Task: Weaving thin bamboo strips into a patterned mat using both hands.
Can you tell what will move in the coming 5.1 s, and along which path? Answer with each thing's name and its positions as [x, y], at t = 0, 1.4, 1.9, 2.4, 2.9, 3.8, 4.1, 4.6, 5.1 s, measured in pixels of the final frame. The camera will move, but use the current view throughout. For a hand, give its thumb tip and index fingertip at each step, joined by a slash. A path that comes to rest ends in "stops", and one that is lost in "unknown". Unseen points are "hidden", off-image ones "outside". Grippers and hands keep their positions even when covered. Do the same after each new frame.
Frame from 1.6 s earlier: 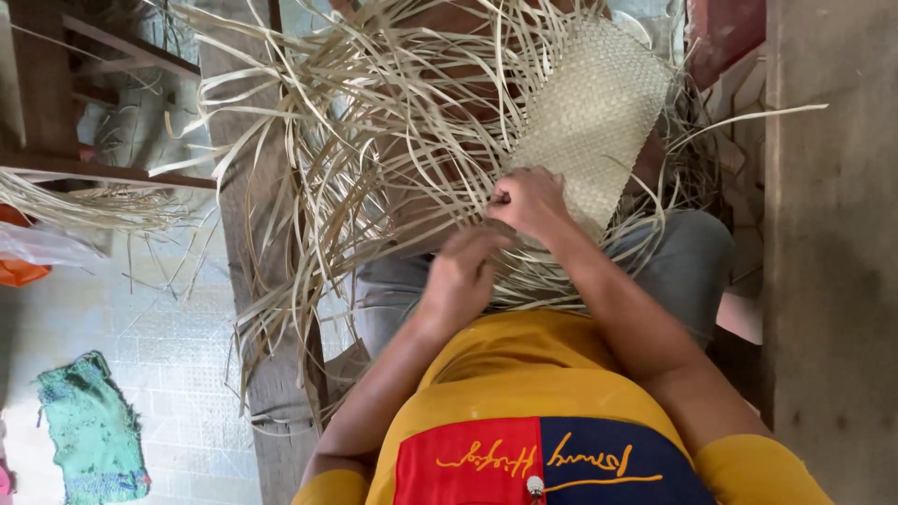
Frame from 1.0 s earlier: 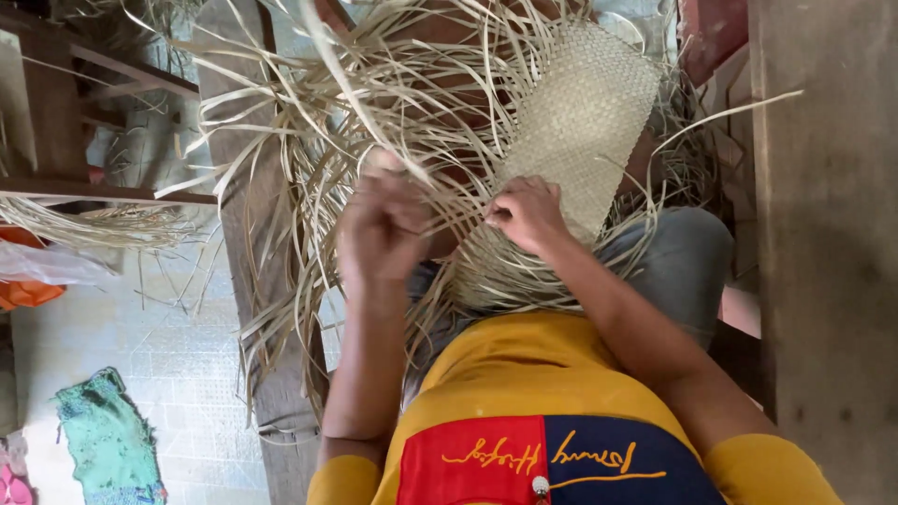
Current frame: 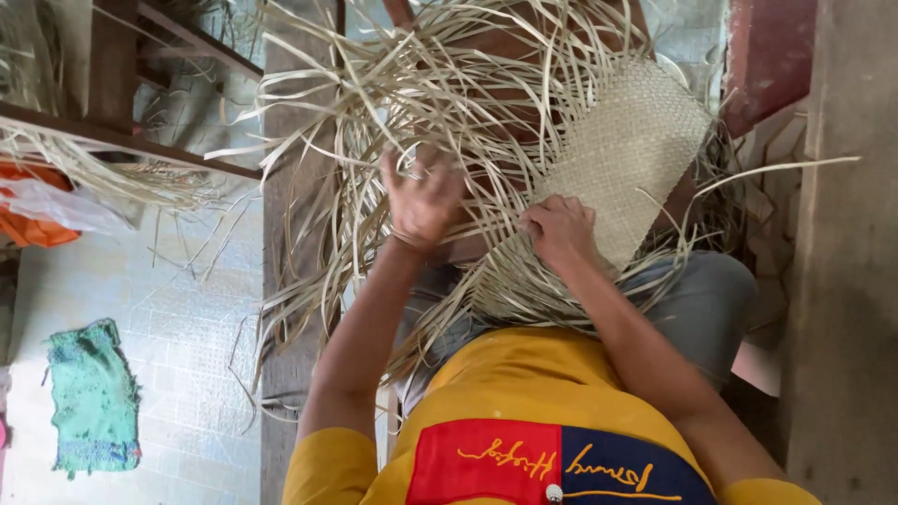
left hand: [455, 170]/[460, 172] [235, 191]/[241, 182] [478, 243]/[477, 233] [473, 268]/[467, 265] [493, 247]/[482, 252] [490, 258]/[487, 255] [484, 256]/[485, 254] [478, 258]/[478, 253] [488, 261]/[480, 251]
right hand: [529, 225]/[527, 225] [523, 233]/[524, 228] [546, 223]/[541, 202] [534, 216]/[539, 206] [532, 219]/[539, 208] [537, 215]/[557, 188] [547, 219]/[560, 186] [549, 216]/[571, 183] [546, 220]/[566, 182]

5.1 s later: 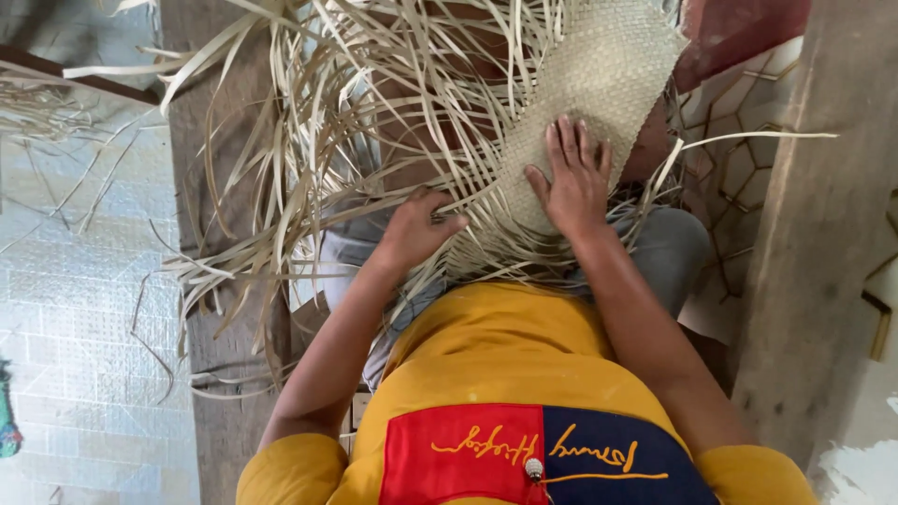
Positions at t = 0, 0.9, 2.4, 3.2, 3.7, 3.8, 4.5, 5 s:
partly woven bamboo mat with loose strips: [575, 119] [576, 122] [574, 127] [576, 125] [582, 124] [586, 124] [597, 115] [591, 114]
left hand: [462, 214]/[451, 201] [458, 207]/[458, 205] [458, 209]/[467, 205] [452, 213]/[457, 203] [465, 203]/[470, 202] [465, 202]/[471, 198] [466, 193]/[467, 190] [475, 194]/[477, 185]
right hand: [525, 168]/[549, 125] [528, 167]/[550, 126] [478, 240]/[483, 234] [478, 231]/[481, 227] [486, 225]/[485, 220] [485, 213]/[481, 211] [486, 161]/[493, 149] [490, 190]/[504, 198]

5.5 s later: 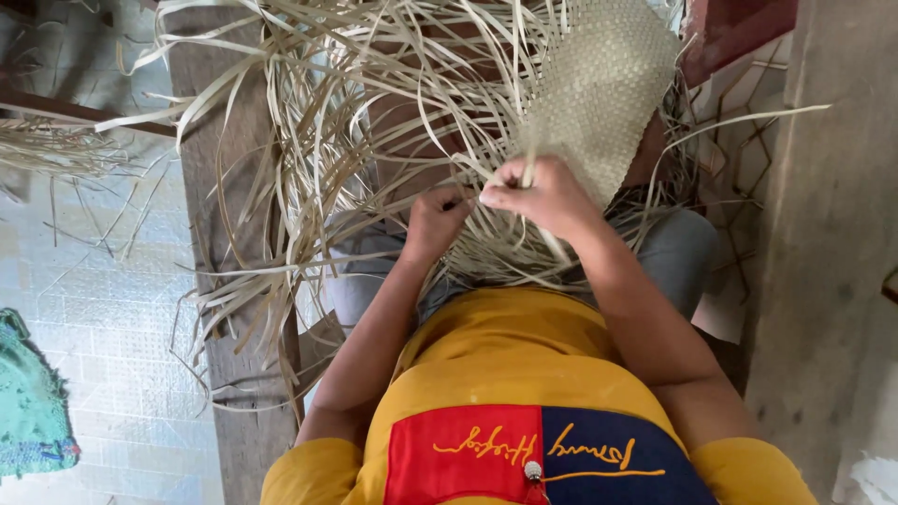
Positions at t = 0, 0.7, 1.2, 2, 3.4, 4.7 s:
left hand: [468, 200]/[474, 195] [479, 203]/[468, 225] [472, 196]/[460, 217] [484, 199]/[482, 215] [496, 203]/[490, 209] [506, 204]/[500, 223]
right hand: [481, 208]/[492, 207] [470, 163]/[477, 163] [487, 220]/[498, 219] [491, 212]/[501, 214] [509, 216]/[537, 234] [506, 207]/[527, 205]

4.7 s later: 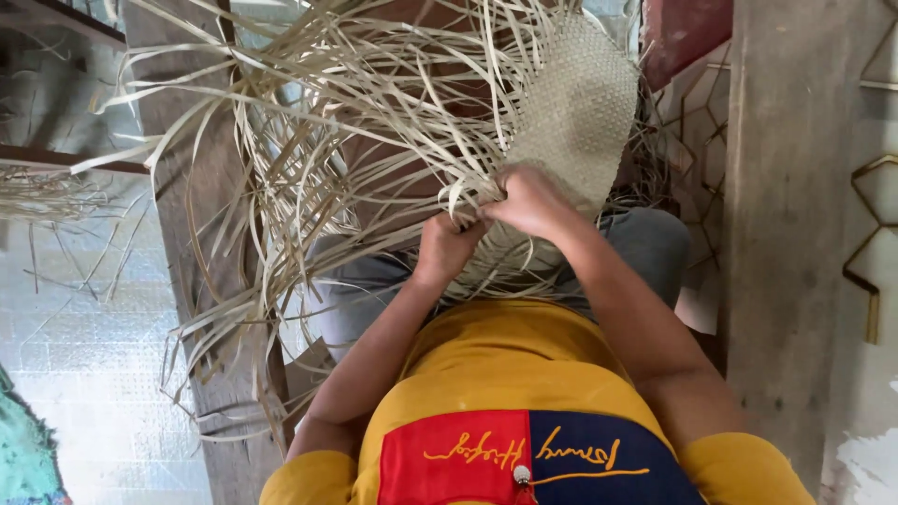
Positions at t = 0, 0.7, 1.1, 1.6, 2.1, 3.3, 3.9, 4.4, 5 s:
left hand: [483, 216]/[479, 235] [487, 214]/[475, 226] [494, 211]/[489, 219] [488, 210]/[487, 217] [484, 214]/[474, 227] [478, 204]/[465, 211] [350, 75]/[353, 71] [432, 229]/[445, 214] [446, 237]/[450, 229]
right hand: [481, 220]/[502, 216] [499, 213]/[519, 214] [507, 240]/[518, 221] [504, 214]/[505, 219] [491, 191]/[509, 175] [474, 254]/[472, 230] [558, 262]/[594, 241] [557, 199]/[557, 173] [501, 181]/[516, 157]

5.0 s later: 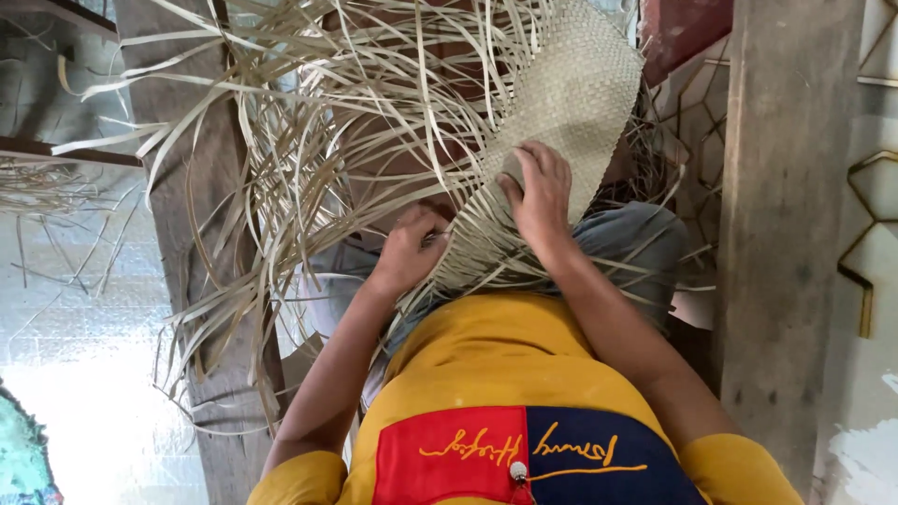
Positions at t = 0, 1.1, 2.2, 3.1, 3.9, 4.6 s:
partly woven bamboo mat with loose strips: [554, 132] [542, 129] [547, 122] [549, 133] [548, 135] [532, 144]
left hand: [445, 229]/[448, 221] [345, 309]/[342, 304] [471, 202]/[472, 185] [464, 203]/[470, 182] [449, 172]/[456, 168] [45, 97]/[56, 85]
right hand: [499, 173]/[515, 148] [513, 167]/[525, 132] [473, 176]/[477, 172] [478, 183]/[472, 179] [477, 176]/[476, 178] [471, 187]/[470, 186]

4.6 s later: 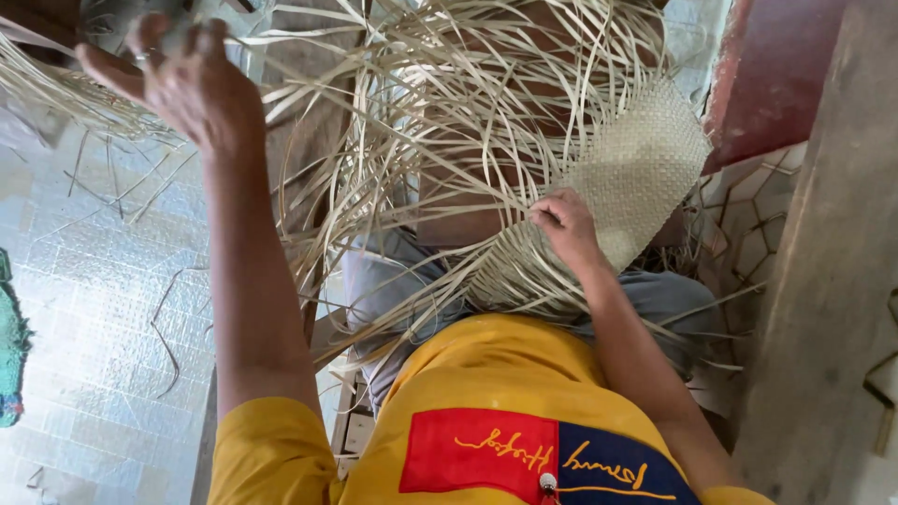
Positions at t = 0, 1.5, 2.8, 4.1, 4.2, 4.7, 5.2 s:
left hand: [218, 30]/[232, 23] [474, 241]/[467, 238] [488, 240]/[491, 237] [486, 243]/[488, 242] [488, 240]/[491, 239] [494, 239]/[498, 237] [474, 233]/[486, 230]
right hand: [533, 212]/[533, 211] [557, 201]/[570, 193] [548, 201]/[567, 184] [486, 233]/[489, 226] [486, 239]/[497, 231] [502, 263]/[509, 261] [505, 257]/[515, 260]

